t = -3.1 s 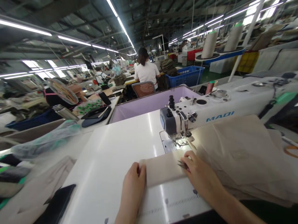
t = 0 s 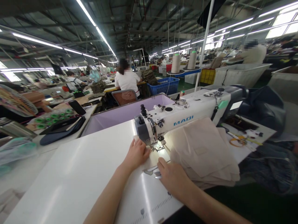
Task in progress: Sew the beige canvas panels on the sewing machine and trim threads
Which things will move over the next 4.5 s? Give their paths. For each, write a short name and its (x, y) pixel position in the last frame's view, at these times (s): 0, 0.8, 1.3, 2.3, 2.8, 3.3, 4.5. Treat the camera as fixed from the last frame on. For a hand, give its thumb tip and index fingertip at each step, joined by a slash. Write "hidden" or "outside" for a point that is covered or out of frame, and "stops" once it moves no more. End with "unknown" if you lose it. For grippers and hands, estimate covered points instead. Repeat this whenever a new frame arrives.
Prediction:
beige canvas panel: (150, 157) (146, 153) (143, 146) (136, 172) (137, 173) (135, 165) (131, 155)
small thread snips: (158, 175) (156, 172) (158, 183) (162, 179) (162, 182) (159, 176) (156, 178)
left hand: (148, 150)/(149, 149) (151, 162)/(156, 158) (150, 156)/(154, 151) (155, 177)/(158, 166) (157, 181)/(160, 167) (157, 175)/(158, 163) (152, 159)/(153, 150)
right hand: (162, 173)/(159, 170) (163, 170)/(157, 166) (160, 181)/(156, 171) (166, 178)/(159, 171) (167, 178)/(159, 171) (164, 174)/(159, 169) (159, 174)/(155, 166)

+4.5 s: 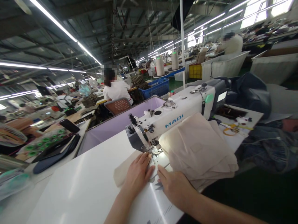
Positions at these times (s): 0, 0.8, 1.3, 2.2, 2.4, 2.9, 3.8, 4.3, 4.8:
beige canvas panel: (130, 166) (129, 167) (135, 196) (138, 194) (138, 193) (137, 187) (137, 186) (137, 187) (136, 182)
small thread snips: (160, 184) (161, 185) (166, 186) (168, 192) (171, 196) (166, 172) (163, 166) (164, 170) (164, 183)
left hand: (153, 166)/(152, 156) (152, 166)/(152, 156) (138, 176)/(143, 171) (150, 180)/(155, 170) (157, 179)/(159, 166) (153, 170)/(155, 159) (152, 170)/(155, 159) (156, 171)/(156, 161) (158, 172)/(160, 162)
right hand: (162, 180)/(157, 172) (163, 181)/(158, 176) (170, 181)/(160, 175) (171, 186)/(166, 190) (172, 188)/(168, 193) (168, 172)/(159, 169) (160, 169)/(158, 163) (164, 174)/(161, 171) (171, 180)/(166, 182)

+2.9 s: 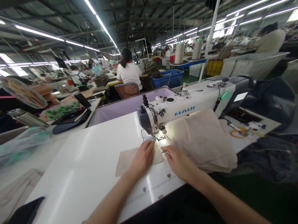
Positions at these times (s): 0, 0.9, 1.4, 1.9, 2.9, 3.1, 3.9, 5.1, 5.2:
beige canvas panel: (137, 160) (137, 160) (137, 161) (137, 157) (137, 156) (137, 157) (137, 154) (134, 139) (134, 139)
small thread snips: (165, 154) (162, 149) (163, 153) (161, 163) (161, 161) (161, 161) (161, 164) (157, 161) (158, 163)
left hand: (153, 150)/(157, 142) (152, 150)/(156, 142) (156, 152)/(157, 144) (157, 153)/(160, 145) (157, 150)/(158, 142) (156, 150)/(158, 142) (156, 161)/(162, 152) (152, 147)/(156, 142) (152, 147)/(156, 142)
right hand: (167, 154)/(159, 150) (160, 151)/(159, 146) (162, 156)/(160, 153) (168, 162)/(163, 162) (166, 160)/(162, 161) (166, 159)/(162, 160) (166, 162)/(161, 161) (164, 159)/(158, 155) (163, 160)/(158, 155)

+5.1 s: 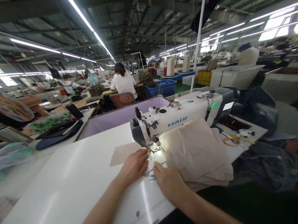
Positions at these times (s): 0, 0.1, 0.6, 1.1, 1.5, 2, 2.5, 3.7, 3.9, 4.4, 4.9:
beige canvas panel: (128, 153) (128, 153) (128, 154) (128, 168) (148, 188) (128, 154) (128, 154) (156, 189) (155, 189) (154, 187) (151, 186)
small thread snips: (153, 177) (154, 179) (154, 179) (154, 177) (156, 180) (155, 183) (155, 183) (156, 183) (154, 183) (157, 184) (161, 190)
left hand: (147, 161)/(152, 155) (147, 161)/(152, 155) (147, 161)/(150, 152) (145, 164)/(146, 156) (149, 173)/(154, 169) (145, 159)/(145, 150) (148, 158)/(147, 150) (152, 168)/(154, 158) (150, 167)/(153, 157) (149, 167)/(152, 157) (153, 181)/(159, 170)
right hand: (160, 174)/(154, 170) (160, 175)/(154, 169) (158, 175)/(154, 170) (158, 178)/(154, 173) (160, 180)/(154, 175) (159, 182)/(155, 180) (160, 182)/(155, 181) (159, 183)/(154, 175) (157, 183)/(153, 174) (158, 186)/(155, 178) (164, 191)/(159, 180)

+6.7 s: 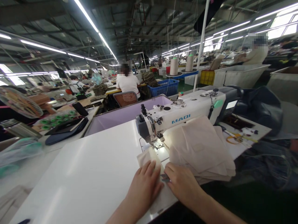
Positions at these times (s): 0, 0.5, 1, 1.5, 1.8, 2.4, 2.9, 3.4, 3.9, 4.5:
beige canvas panel: (156, 179) (156, 182) (131, 134) (126, 132) stops
beige canvas panel: (200, 146) (200, 146) (195, 148) (190, 148) (173, 165) (147, 181) (142, 170) (140, 175) stops
small thread snips: (165, 178) (165, 183) (199, 162) (204, 159) (179, 189) (177, 197) (171, 169) (164, 171) (159, 171) (158, 170)
left hand: (157, 181)/(161, 168) (157, 180)/(156, 164) (134, 140)/(135, 133) (167, 166)/(171, 156) (157, 176)/(168, 167) (124, 201)/(133, 189) (118, 182)/(120, 177) (124, 177)/(123, 183) stops
right hand: (168, 178)/(165, 177) (168, 185)/(163, 181) (199, 165)/(190, 160) (201, 160)/(192, 158) (176, 186)/(169, 182) (177, 199)/(173, 202) (165, 169)/(169, 166) (164, 175)/(159, 172) (165, 173)/(159, 174) (165, 172)/(159, 173)

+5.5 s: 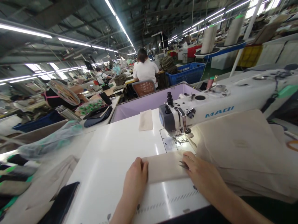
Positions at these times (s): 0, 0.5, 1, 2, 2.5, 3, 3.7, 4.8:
beige canvas panel: (165, 167) (168, 156) (170, 147) (170, 146) (168, 144) (167, 140) (163, 134) (149, 140)
small thread snips: (184, 165) (183, 167) (179, 167) (178, 164) (180, 166) (177, 161) (178, 167) (179, 167)
left hand: (143, 162)/(144, 168) (156, 151)/(157, 151) (171, 140)/(169, 138) (170, 139)/(168, 138) (174, 155)/(179, 151) (173, 156)/(180, 150) (170, 145)/(175, 140) (169, 145)/(173, 142)
right hand: (190, 166)/(185, 167) (190, 168)/(184, 166) (184, 167)/(178, 160) (181, 167)/(178, 158) (186, 166)/(179, 158) (185, 160)/(177, 154) (185, 168)/(177, 159) (183, 168)/(178, 162)

